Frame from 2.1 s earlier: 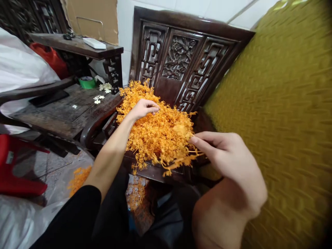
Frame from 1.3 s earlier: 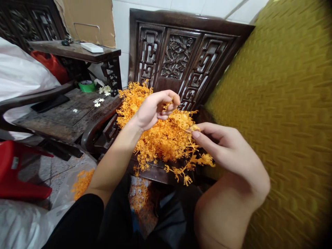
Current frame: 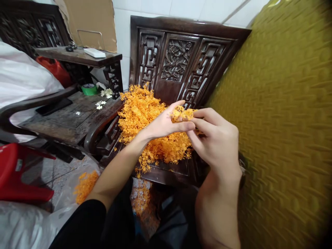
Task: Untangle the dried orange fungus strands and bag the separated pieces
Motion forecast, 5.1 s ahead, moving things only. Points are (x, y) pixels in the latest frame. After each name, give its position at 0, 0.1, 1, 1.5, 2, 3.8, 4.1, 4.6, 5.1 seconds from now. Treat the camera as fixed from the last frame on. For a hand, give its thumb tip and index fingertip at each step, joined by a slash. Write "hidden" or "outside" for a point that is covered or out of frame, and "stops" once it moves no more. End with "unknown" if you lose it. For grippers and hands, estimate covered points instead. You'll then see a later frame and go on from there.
branching orange fungus strand: (184, 116) (185, 114) (179, 148) (176, 144) (178, 138) hidden (155, 136) (169, 125) (189, 129)
left hand: (195, 124)/(190, 102) (194, 125)/(189, 101) (186, 110)/(179, 118) (176, 108)/(171, 117) (152, 100)/(151, 109) unknown
right hand: (187, 125)/(185, 126) (188, 123)/(185, 122) (176, 124)/(180, 135) (174, 128)/(176, 135) (176, 129)/(181, 139) (185, 110)/(165, 104) (196, 110)/(191, 117) (187, 106)/(185, 109) (195, 103)/(192, 108)

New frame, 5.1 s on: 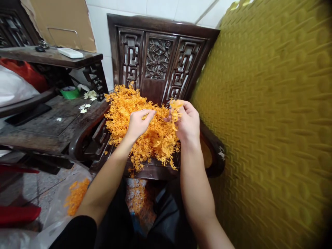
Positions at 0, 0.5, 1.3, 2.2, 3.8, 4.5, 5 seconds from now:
branching orange fungus strand: (173, 124) (165, 125) (196, 134) (169, 131) (162, 123) (163, 124) (167, 115)
left hand: (156, 112)/(158, 115) (162, 124)/(159, 125) (141, 112)/(138, 116) (138, 101)/(142, 113) (164, 120)/(159, 130) (158, 120)/(163, 119) (158, 117)/(157, 122)
right hand: (176, 100)/(174, 105) (160, 112)/(166, 114) (187, 112)/(187, 115) (187, 96)/(173, 109) (160, 111)/(162, 118) (163, 108)/(163, 113) (185, 97)/(169, 110)

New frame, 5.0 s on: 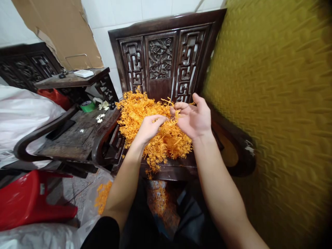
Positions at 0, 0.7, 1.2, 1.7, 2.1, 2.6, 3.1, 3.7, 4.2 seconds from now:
branching orange fungus strand: (175, 114) (169, 116) (173, 135) (169, 135) (170, 137) (169, 131) (182, 118) (183, 119) (180, 112)
left hand: (167, 117)/(166, 123) (171, 120)/(169, 118) (173, 116)/(169, 120) (169, 118)/(168, 116) (167, 115)/(165, 118) (166, 119)/(163, 122) (166, 118)/(166, 116) (179, 127)/(169, 137) (168, 114)/(168, 112)
right hand: (192, 93)/(177, 108) (170, 114)/(170, 110) (170, 113)/(176, 109) (165, 112)/(167, 115) (164, 108)/(173, 120) (170, 103)/(171, 111) (181, 99)/(181, 106) (182, 104)/(184, 104) (185, 111)/(183, 100)

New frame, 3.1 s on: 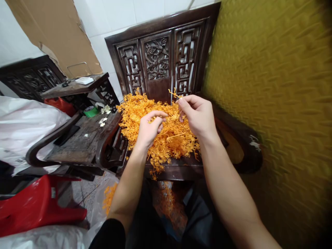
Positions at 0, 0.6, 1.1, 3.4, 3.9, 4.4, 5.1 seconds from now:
branching orange fungus strand: (179, 118) (182, 118) (178, 111) (186, 96) (190, 99) (199, 105) (178, 103)
left hand: (164, 119)/(164, 116) (177, 126)/(168, 137) (166, 114)/(166, 112) unknown
right hand: (177, 99)/(178, 106) (179, 103)/(182, 103) (182, 110)/(180, 99) (181, 102)/(183, 104) (185, 101)/(191, 104) (182, 106)/(193, 99) (175, 114)/(185, 111)

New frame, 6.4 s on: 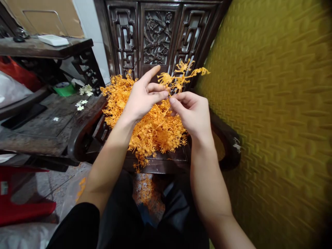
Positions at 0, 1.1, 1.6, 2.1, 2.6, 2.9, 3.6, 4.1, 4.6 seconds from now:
branching orange fungus strand: (176, 82) (178, 87) (173, 84) (167, 92) (176, 89) (180, 107) (177, 116) (175, 94) (183, 88)
left hand: (169, 94)/(163, 68) (168, 93)/(168, 83) (158, 74)/(159, 78) (162, 84)/(156, 72) (176, 111)/(177, 74) (172, 117)/(183, 81) (163, 110)/(167, 106) (169, 106)/(167, 109) (174, 104)/(169, 110)
right hand: (169, 98)/(170, 102) (171, 93)/(170, 94) (174, 92)/(174, 95) (167, 98)/(172, 102) (173, 92)/(172, 94) (174, 99)/(172, 108) (162, 112)/(165, 116) (165, 104)/(165, 107) (174, 97)/(170, 105)

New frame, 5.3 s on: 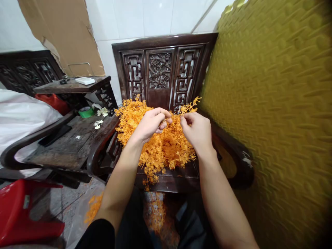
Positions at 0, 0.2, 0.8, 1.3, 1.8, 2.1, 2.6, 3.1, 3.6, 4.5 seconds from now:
branching orange fungus strand: (187, 110) (180, 110) (178, 111) (180, 119) (179, 118) (175, 116) (168, 113) (174, 110) (173, 110) (213, 107)
left hand: (165, 120)/(169, 118) (164, 115)/(168, 116) (177, 118)/(177, 114) (183, 121)/(180, 116) (176, 119)/(171, 125) (174, 106)/(166, 115) (162, 104)/(160, 113) (181, 112)/(172, 120) (170, 114)/(168, 115) (156, 103)/(153, 106)
right hand: (183, 117)/(179, 120) (180, 120)/(176, 118) (182, 108)/(178, 119) (172, 122)/(174, 131) (173, 124)/(172, 130) (167, 123)/(169, 132) (171, 115)/(171, 124) (177, 114)/(177, 122) (176, 114)/(174, 109) (207, 108)/(206, 111)

